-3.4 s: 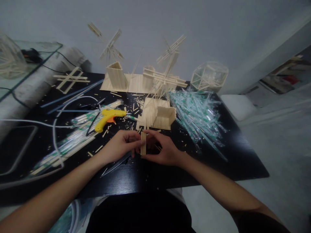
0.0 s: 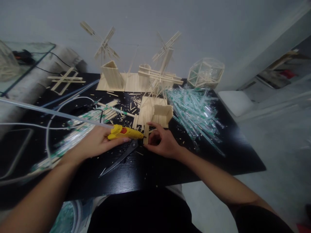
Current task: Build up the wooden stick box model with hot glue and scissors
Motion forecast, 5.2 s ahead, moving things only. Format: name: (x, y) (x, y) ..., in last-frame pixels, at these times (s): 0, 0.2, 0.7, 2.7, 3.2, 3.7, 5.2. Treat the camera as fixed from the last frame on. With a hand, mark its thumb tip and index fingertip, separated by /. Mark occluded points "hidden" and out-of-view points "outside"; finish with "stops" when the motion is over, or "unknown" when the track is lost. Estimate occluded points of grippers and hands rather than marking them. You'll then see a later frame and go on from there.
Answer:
yellow hot glue gun: (121, 133) (120, 131) (118, 128) hidden hidden (105, 113) (105, 118)
narrow panel of wooden sticks: (146, 134) (146, 135) (145, 136) (147, 133) (146, 134) (146, 133) (142, 140)
left hand: (126, 140)/(127, 138) (125, 138)/(127, 134) (123, 135)/(122, 133) unknown
right hand: (145, 147)/(145, 125) (145, 147)/(144, 125) (145, 149)/(143, 127) (144, 146)/(147, 124) (144, 149)/(145, 125) (144, 147)/(146, 123) (141, 155)/(141, 130)

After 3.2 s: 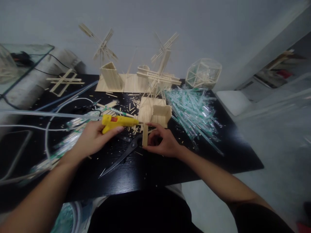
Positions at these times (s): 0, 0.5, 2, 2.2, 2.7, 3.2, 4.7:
narrow panel of wooden sticks: (145, 135) (146, 134) (142, 141) (142, 141) (142, 141) (142, 142) (140, 136)
right hand: (143, 149)/(145, 125) (143, 148)/(145, 124) (141, 155)/(140, 130) (141, 155)/(140, 130) (141, 156)/(140, 130) (142, 155)/(140, 130) (140, 156)/(142, 124)

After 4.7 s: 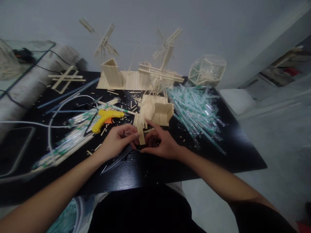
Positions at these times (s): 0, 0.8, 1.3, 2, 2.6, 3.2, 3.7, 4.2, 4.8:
narrow panel of wooden sticks: (141, 134) (140, 131) (139, 133) (139, 131) (138, 130) (139, 131) (135, 130) (142, 163) (142, 159)
left hand: (143, 135)/(140, 136) (133, 124)/(134, 127) (133, 124)/(131, 127) (132, 123)/(131, 127) (129, 121)/(130, 125) (132, 124)/(131, 128) (127, 123)/(124, 129) (134, 163)/(134, 165) (136, 166)/(136, 157)
right hand: (141, 153)/(143, 122) (145, 139)/(147, 138) (144, 140)/(147, 139) (144, 140)/(143, 140) (145, 137)/(146, 139) (145, 136)/(146, 138) (150, 134)/(150, 127) (170, 163)/(170, 165) (164, 164)/(162, 166)

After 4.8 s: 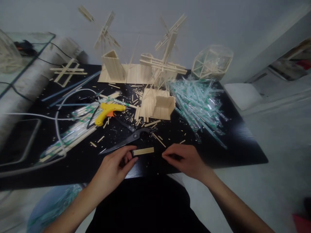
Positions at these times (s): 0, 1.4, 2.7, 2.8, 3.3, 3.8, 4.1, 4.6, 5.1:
left hand: (137, 157)/(138, 149) (134, 159)/(138, 154) (134, 159)/(139, 154) (134, 159)/(139, 153) (132, 163)/(139, 155) (138, 166)/(143, 152) stops
right hand: (165, 156)/(162, 158) (156, 153)/(151, 153) (153, 156)/(149, 152) (152, 158)/(149, 152) (152, 158)/(148, 152) (152, 157)/(148, 153) (152, 155)/(148, 152) (157, 151)/(151, 146) (147, 164)/(145, 151)

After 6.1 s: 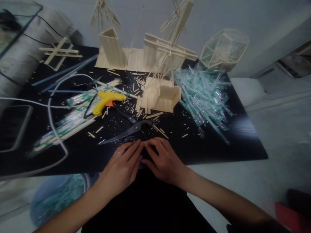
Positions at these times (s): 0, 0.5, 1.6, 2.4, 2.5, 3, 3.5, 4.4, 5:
left hand: (139, 157)/(146, 144) (136, 155)/(144, 144) (135, 150)/(139, 141) (135, 150)/(140, 141) (135, 150)/(140, 141) (134, 150)/(140, 142) (136, 149)/(140, 141) (135, 148)/(139, 133) (135, 148)/(137, 134)
right hand: (143, 160)/(144, 144) (146, 155)/(144, 144) (141, 160)/(143, 144) (138, 162)/(141, 145) (137, 163)/(139, 145) (136, 162)/(138, 144) (152, 152)/(148, 143) (142, 155)/(141, 144) (147, 151)/(144, 142)

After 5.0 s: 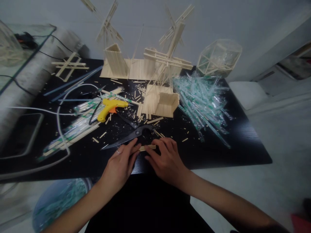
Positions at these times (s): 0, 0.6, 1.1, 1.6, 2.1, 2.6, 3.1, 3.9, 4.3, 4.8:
left hand: (137, 153)/(138, 139) (138, 154)/(139, 141) (138, 153)/(140, 142) (137, 153)/(140, 143) (139, 154)/(142, 145) (139, 154)/(143, 145) (138, 156)/(146, 149) (138, 156)/(145, 151) (138, 154)/(142, 148) (137, 156)/(144, 151)
right hand: (148, 156)/(145, 147) (148, 156)/(144, 149) (150, 148)/(149, 147) (150, 146)/(149, 149) (156, 144)/(154, 148) (168, 136)/(168, 139) (150, 146)/(150, 149) (162, 139)/(161, 138) (145, 148)/(145, 151) (157, 142)/(154, 148)

